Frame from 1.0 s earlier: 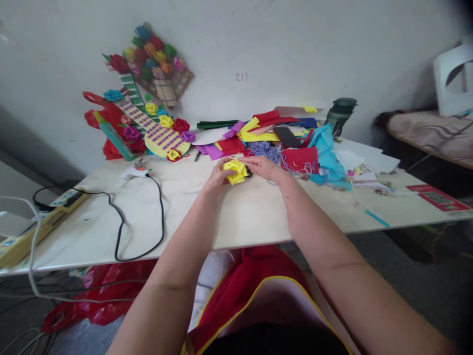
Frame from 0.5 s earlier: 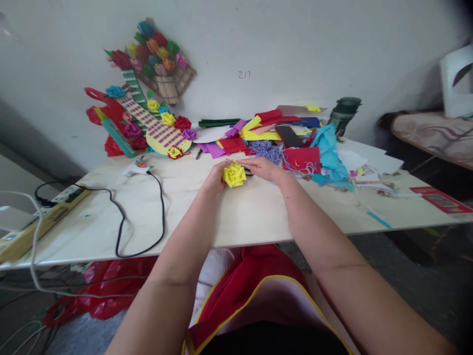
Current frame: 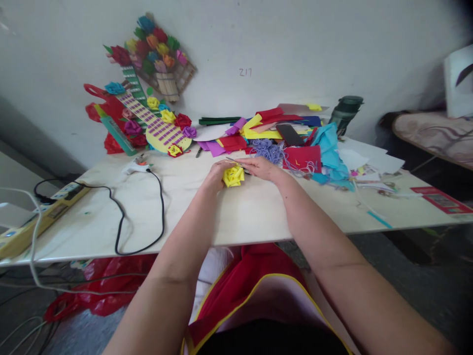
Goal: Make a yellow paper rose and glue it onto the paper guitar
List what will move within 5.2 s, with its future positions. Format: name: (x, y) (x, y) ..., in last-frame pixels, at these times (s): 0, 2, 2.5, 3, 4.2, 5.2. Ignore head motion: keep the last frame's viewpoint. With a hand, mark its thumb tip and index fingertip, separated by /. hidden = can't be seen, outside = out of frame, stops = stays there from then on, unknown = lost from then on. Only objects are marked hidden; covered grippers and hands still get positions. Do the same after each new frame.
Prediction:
yellow paper rose: (234, 177) (233, 175) (234, 174) (236, 173) (237, 173) (232, 162)
thin wooden stick: (239, 163) (239, 163) (239, 162) (241, 162) (242, 161) (248, 153)
right hand: (243, 167)/(233, 161) (239, 166)/(235, 166) (239, 165)/(238, 166) (242, 167)/(243, 165) (241, 166)/(242, 166) (246, 155)/(250, 164)

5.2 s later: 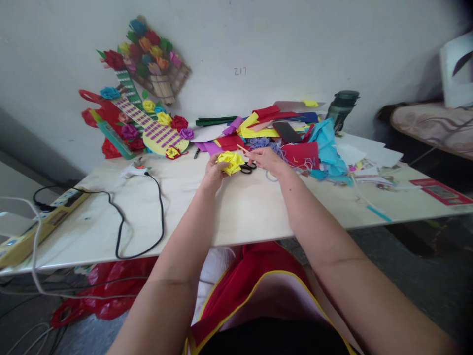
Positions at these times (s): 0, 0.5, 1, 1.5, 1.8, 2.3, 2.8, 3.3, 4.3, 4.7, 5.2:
yellow paper rose: (231, 162) (236, 167) (235, 167) (222, 159) (223, 160) (227, 162) (221, 160) (218, 164) (159, 173) (116, 189) (107, 203)
thin wooden stick: (247, 152) (248, 149) (247, 147) (245, 143) (244, 143) (242, 144) (242, 142) (239, 150) (215, 160) (228, 168) (228, 168)
left hand: (230, 164)/(224, 154) (236, 169)/(232, 158) (234, 168)/(230, 159) (223, 162)/(215, 155) (224, 162)/(217, 155) (229, 165)/(220, 156) (222, 162)/(211, 155) (220, 162)/(215, 158) (159, 169)/(152, 167) (95, 188)/(104, 182) (105, 201)/(96, 199)
right hand: (244, 155)/(249, 163) (244, 154)/(250, 161) (246, 152)/(251, 160) (247, 152)/(246, 159) (245, 155)/(245, 158) (241, 155)/(241, 160) (245, 153)/(242, 160) (244, 160)/(244, 165) (217, 166)/(220, 167) (158, 176)/(159, 174) (144, 179)/(140, 173)

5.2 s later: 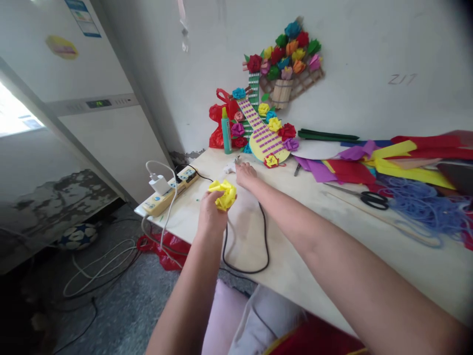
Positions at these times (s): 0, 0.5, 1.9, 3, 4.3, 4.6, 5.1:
yellow paper rose: (223, 194) (237, 193) (326, 195) (328, 197) (316, 188) (320, 185) (341, 204)
thin wooden stick: (370, 214) (370, 214) (370, 214) (370, 214) (370, 214) (369, 206) (368, 194)
white hot glue gun with black cord: (232, 167) (249, 147) (419, 195) (403, 201) (400, 190) (346, 196) (366, 212)
left hand: (223, 193)/(216, 187) (240, 193)/(231, 186) (335, 202)/(324, 186) (338, 205)/(326, 186) (325, 194)/(313, 180) (330, 191)/(315, 176) (350, 215)/(338, 195)
right hand: (239, 175)/(235, 168) (250, 158)/(250, 143) (387, 206)/(380, 204) (368, 209)/(384, 211) (368, 196)/(371, 195) (347, 205)/(342, 186) (361, 193)/(352, 185)

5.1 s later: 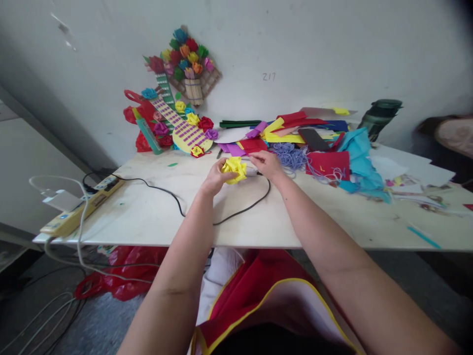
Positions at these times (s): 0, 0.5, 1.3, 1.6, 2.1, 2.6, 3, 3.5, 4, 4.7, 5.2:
thin wooden stick: (248, 158) (247, 158) (252, 163) (260, 166) (258, 155) (246, 159) (242, 161) (249, 163) (251, 163) (248, 164) (246, 163)
right hand: (250, 160)/(247, 156) (245, 160)/(242, 160) (250, 156)/(251, 162) (268, 171)/(265, 169) (267, 161)/(267, 166) (256, 163)/(249, 160) (251, 166)/(243, 159) (262, 167)/(263, 172) (259, 166)/(258, 170) (249, 169)/(244, 167) (247, 167)/(238, 160)

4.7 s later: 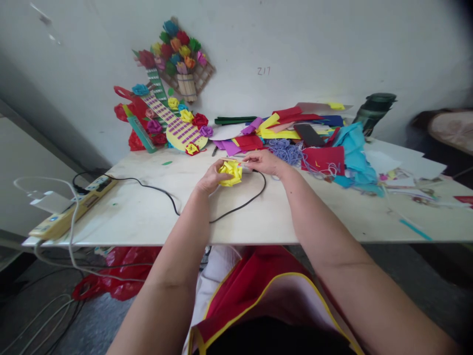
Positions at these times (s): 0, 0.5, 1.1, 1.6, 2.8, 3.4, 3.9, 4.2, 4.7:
thin wooden stick: (242, 161) (240, 160) (238, 160) (237, 162) (229, 161) (230, 161) (232, 159) stops
left hand: (233, 178)/(233, 163) (233, 177)/(232, 163) (231, 175)/(232, 158) (226, 159)/(227, 162) (229, 166)/(228, 162) (229, 166)/(228, 165) (229, 163)/(227, 166) stops
right hand: (244, 166)/(239, 164) (242, 164)/(233, 158) (242, 164)/(230, 159) (240, 165)/(229, 160) (233, 161)/(231, 159) (234, 162)/(231, 163) (234, 161)/(236, 167) (238, 164)/(239, 171) (237, 163)/(236, 166)

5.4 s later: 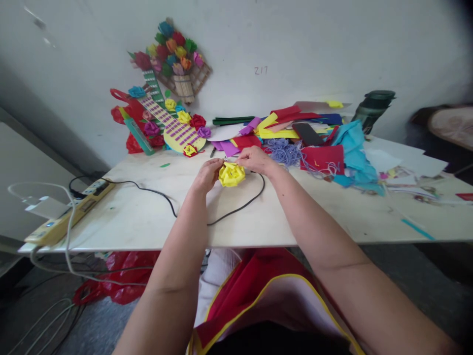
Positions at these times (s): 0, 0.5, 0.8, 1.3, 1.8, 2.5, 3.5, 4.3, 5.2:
yellow paper rose: (232, 175) (230, 173) (230, 173) (229, 173) (228, 171) (223, 168) stops
thin wooden stick: (234, 163) (238, 161) (236, 161) (237, 161) (237, 161) (235, 159) (241, 157) stops
left hand: (226, 162)/(224, 165) (227, 160)/(226, 164) (224, 157)/(226, 157) (226, 172)/(225, 153) (226, 171)/(223, 152) (222, 168)/(219, 158) (220, 169)/(218, 158) (219, 168)/(217, 158) (222, 171)/(221, 160)
right hand: (238, 162)/(235, 164) (239, 165)/(237, 166) (238, 165)/(232, 162) (237, 163)/(232, 161) (238, 161)/(230, 162) (241, 158)/(236, 160) (250, 157)/(246, 158) (255, 161)/(256, 166) (255, 158)/(255, 161)

